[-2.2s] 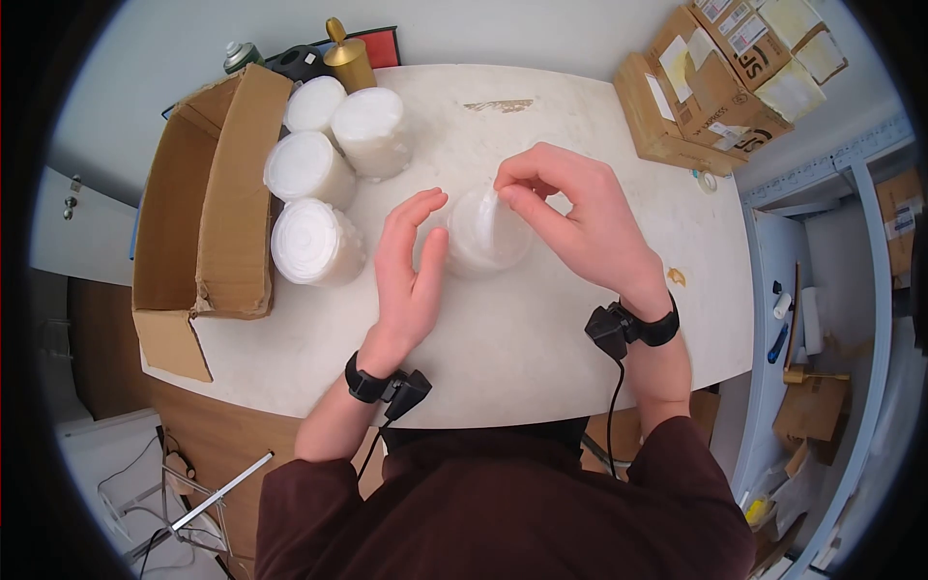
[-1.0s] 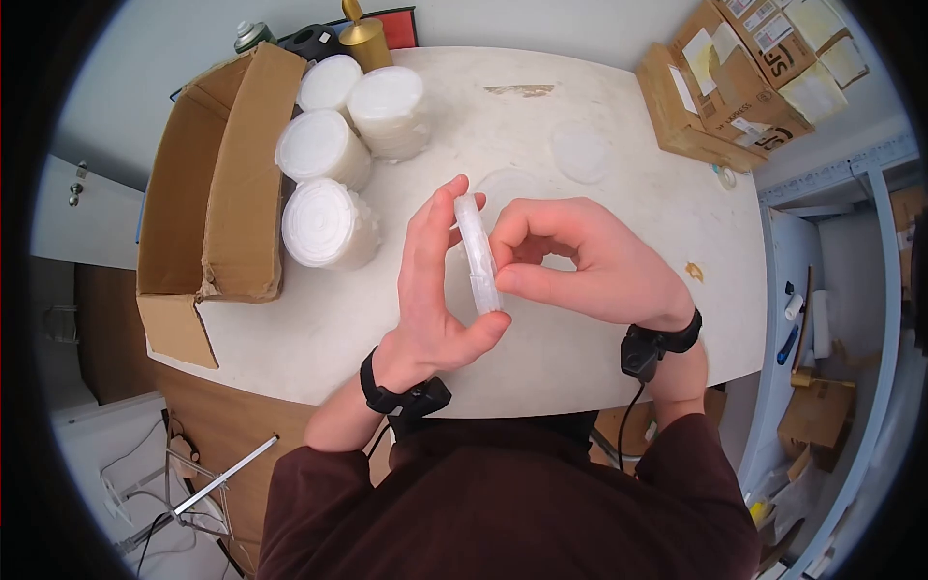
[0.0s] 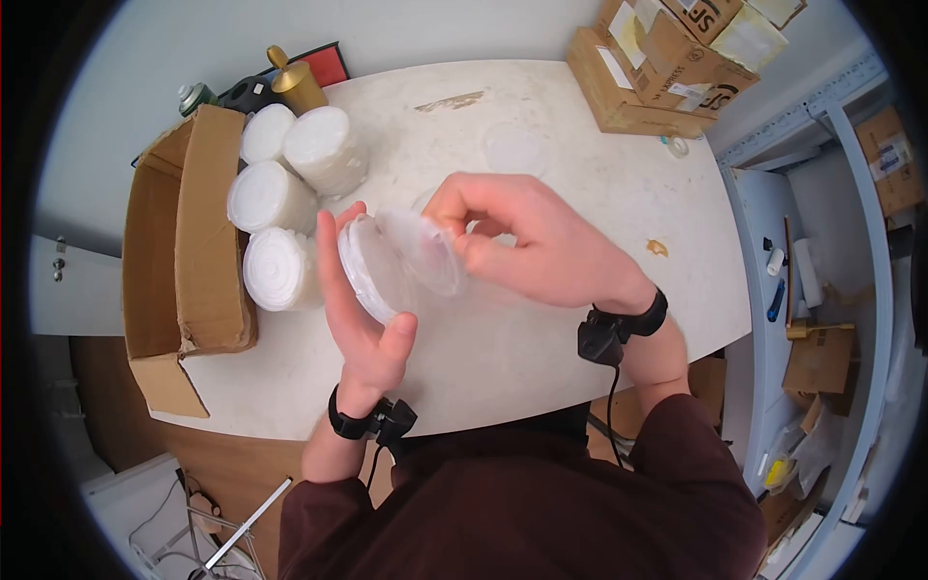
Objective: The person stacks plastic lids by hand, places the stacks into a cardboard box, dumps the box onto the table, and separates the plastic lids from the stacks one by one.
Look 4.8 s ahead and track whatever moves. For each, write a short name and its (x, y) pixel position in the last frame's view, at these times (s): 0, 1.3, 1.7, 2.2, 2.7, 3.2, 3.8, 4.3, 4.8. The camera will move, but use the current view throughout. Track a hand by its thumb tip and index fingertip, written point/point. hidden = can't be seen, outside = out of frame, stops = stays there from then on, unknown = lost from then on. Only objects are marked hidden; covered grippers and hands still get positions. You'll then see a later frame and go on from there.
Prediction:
thin stack of clear plastic lids: (373, 268) (401, 271) (400, 270) (376, 278) (377, 278) (389, 272) (382, 262) (397, 264) (393, 275)
clear plastic lid: (423, 252) (498, 161) stops
clear plastic lid: hidden hidden (415, 261) (386, 269) (391, 272) (394, 268) (392, 253) (401, 259) (409, 269)
left hand: (415, 313)/(318, 209) (456, 317)/(353, 208) (444, 309)/(355, 208) (432, 313)/(324, 213) (435, 324)/(330, 215) (451, 316)/(334, 213) (440, 290)/(326, 213) (446, 302)/(338, 208) (441, 317)/(366, 202)
right hand: (455, 246)/(455, 242) (441, 300)/(442, 291) (452, 290)/(459, 281) (439, 300)/(431, 291) (439, 305)/(423, 292) (445, 307)/(447, 296) (452, 281)/(462, 273) (443, 295)/(452, 286) (447, 306)/(447, 296)

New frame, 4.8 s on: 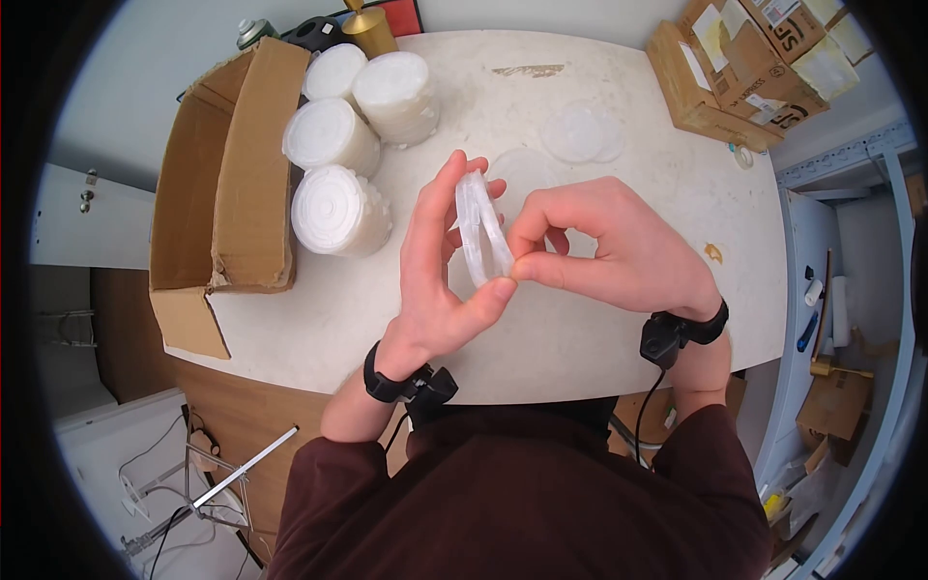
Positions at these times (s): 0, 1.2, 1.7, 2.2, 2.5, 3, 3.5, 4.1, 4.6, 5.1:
thin stack of clear plastic lids: (471, 229) (456, 213) (456, 218) (451, 219) (441, 213) (451, 231) (432, 210) (485, 69) (509, 64) (561, 180)
clear plastic lid: (493, 225) (492, 206) (490, 209) (488, 209) (488, 202) (484, 211) (514, 212) (584, 130) (592, 132) hidden
left hand: (516, 282)/(450, 148) (500, 259)/(426, 143) (499, 264)/(433, 142) (482, 262)/(431, 141) (454, 249)/(424, 140) (486, 262)/(424, 142) (448, 223)/(417, 137) (489, 93)/(478, 22) (553, 100)/(508, 33) (621, 245)/(569, 50)
right hand: (529, 270)/(530, 259) (527, 250)/(520, 236) (522, 261)/(525, 249) (513, 261)/(519, 250) (510, 251)/(514, 238) (507, 266)/(514, 252) (548, 258)/(547, 241) (605, 121)/(604, 134) (639, 100)/(641, 107) (602, 224)/(607, 189)

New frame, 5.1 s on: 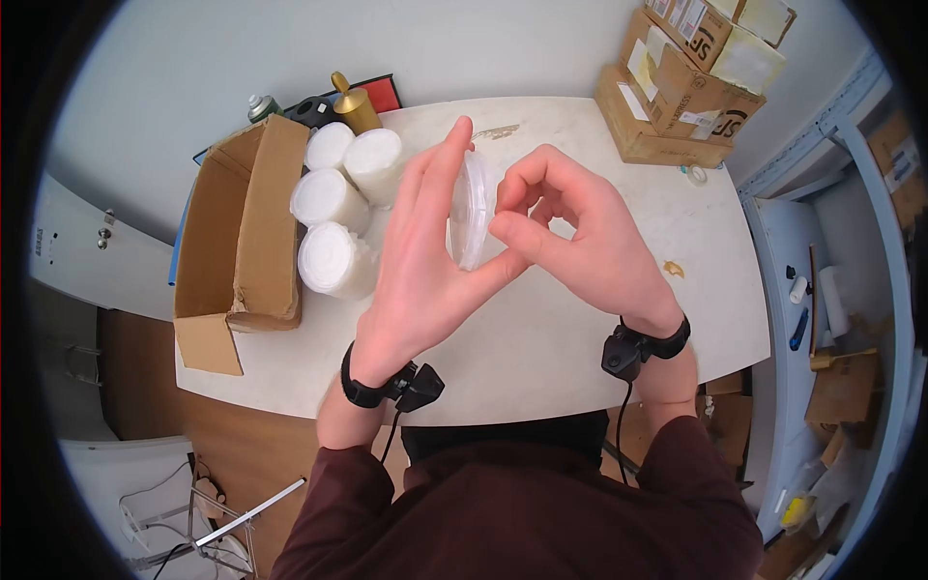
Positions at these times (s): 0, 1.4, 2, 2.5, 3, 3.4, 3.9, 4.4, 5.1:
thin stack of clear plastic lids: (470, 210) (477, 135) hidden hidden hidden hidden hidden hidden hidden
thick stack of clear plastic lids: hidden hidden (477, 237) (474, 237) (473, 229) (497, 189) (442, 214) (401, 241) (415, 252)
clear plastic lid: hidden (534, 150) (512, 184) hidden hidden hidden hidden hidden hidden
left hand: (527, 252)/(464, 122) (510, 152)/(473, 100) outside (383, 207)/(420, 201) (433, 230)/(449, 210) (457, 258)/(460, 224) (430, 258)/(417, 205) (415, 262)/(383, 190) (452, 290)/(375, 189)
right hand: (491, 232)/(501, 211) (560, 146)/(557, 157) (544, 154)/(546, 156) (485, 276)/(458, 202) (481, 261)/(458, 190) (491, 216)/(480, 167) (436, 264)/(446, 154) (427, 291)/(417, 217) (448, 255)/(442, 253)

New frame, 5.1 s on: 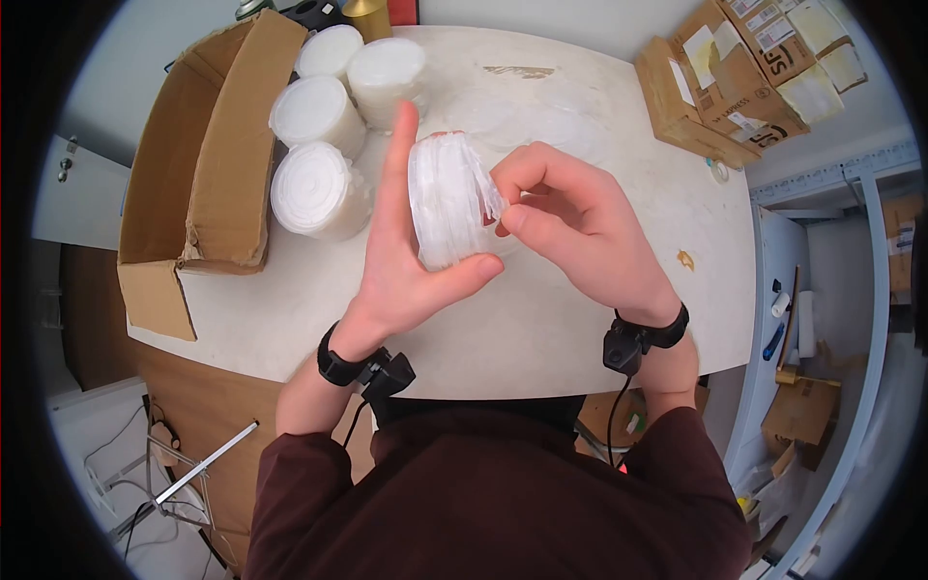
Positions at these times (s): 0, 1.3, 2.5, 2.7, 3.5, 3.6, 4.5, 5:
thick stack of clear plastic lids: (448, 200) (420, 184) (449, 198) (452, 200) (426, 185) (434, 188) (418, 183) (458, 211)
clear plastic lid: (483, 181) (468, 186) (596, 160) stops
left hand: (496, 260)/(399, 106) (431, 205)/(420, 115) (509, 264)/(412, 107) (511, 267)/(411, 108) (479, 215)/(400, 105) (485, 224)/(401, 107) (476, 217)/(391, 107) (520, 278)/(421, 116)
right hand: (507, 215)/(497, 210) (496, 238)/(498, 230) (492, 225)/(491, 220) (496, 215)/(494, 218) (586, 122)/(586, 133) (591, 115)/(595, 122) (582, 124)/(579, 140) (543, 174)/(542, 166)

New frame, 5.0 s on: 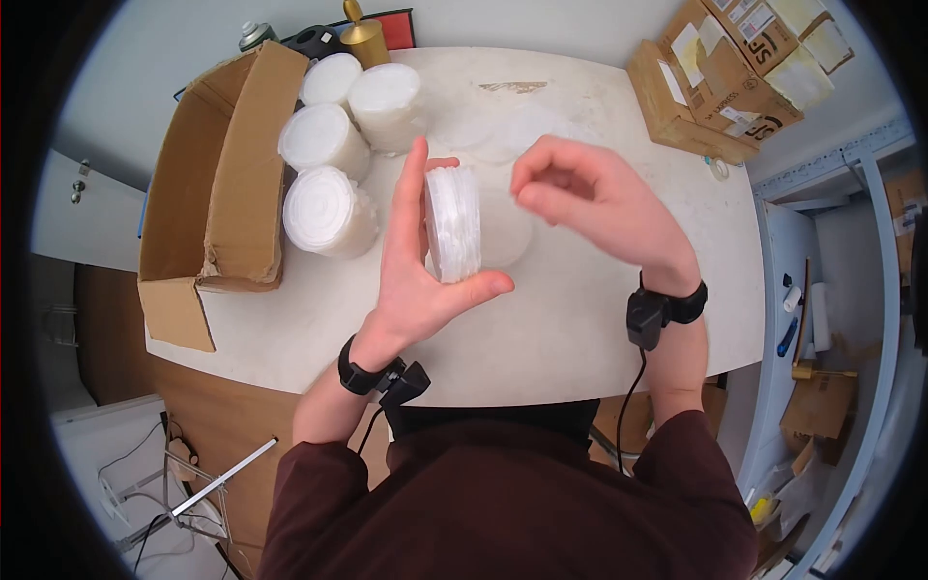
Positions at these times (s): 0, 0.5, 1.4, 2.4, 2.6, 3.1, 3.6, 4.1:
thick stack of clear plastic lids: (452, 223) (456, 223) (458, 228) (449, 226) (442, 223) (437, 219) (404, 198) (407, 195)
clear plastic lid: hidden hidden hidden (495, 219) (493, 222) (476, 224) (541, 117) (538, 120)
left hand: (513, 284)/(414, 138) (518, 288)/(410, 141) (512, 280)/(415, 144) (495, 271)/(420, 140) (488, 262)/(420, 140) (486, 257)/(423, 136) (432, 200)/(389, 132) (439, 205)/(387, 138)
right hand: (528, 184)/(529, 177) (491, 245)/(492, 242) (494, 221)/(491, 223) (500, 210)/(500, 220) (495, 213)/(501, 220) (484, 229)/(492, 232) (577, 124)/(570, 136) (476, 249)/(481, 216)

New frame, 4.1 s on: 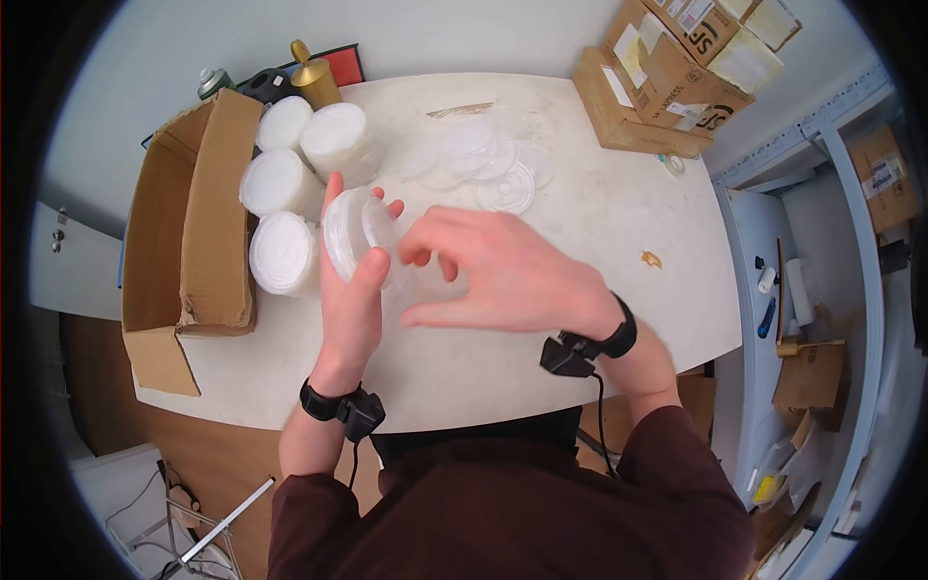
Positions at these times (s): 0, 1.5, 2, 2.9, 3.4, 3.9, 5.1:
thick stack of clear plastic lids: (355, 235) (408, 271) (400, 269) (399, 256) (409, 276) (406, 270) (409, 286)
clear plastic lid: hidden hidden (427, 260) (557, 137) (561, 143) (561, 143) hidden
left hand: (379, 244)/(336, 180) (454, 340)/(372, 187) (447, 339)/(373, 188) (431, 300)/(372, 181) (467, 343)/(386, 185) (462, 340)/(391, 188) (445, 359)/(380, 192)
right hand: (423, 280)/(426, 248) (451, 227)/(440, 221) (456, 224)/(452, 216) (583, 127)/(590, 124) (446, 242)/(434, 226) (466, 226)/(465, 221) (447, 244)/(433, 232)

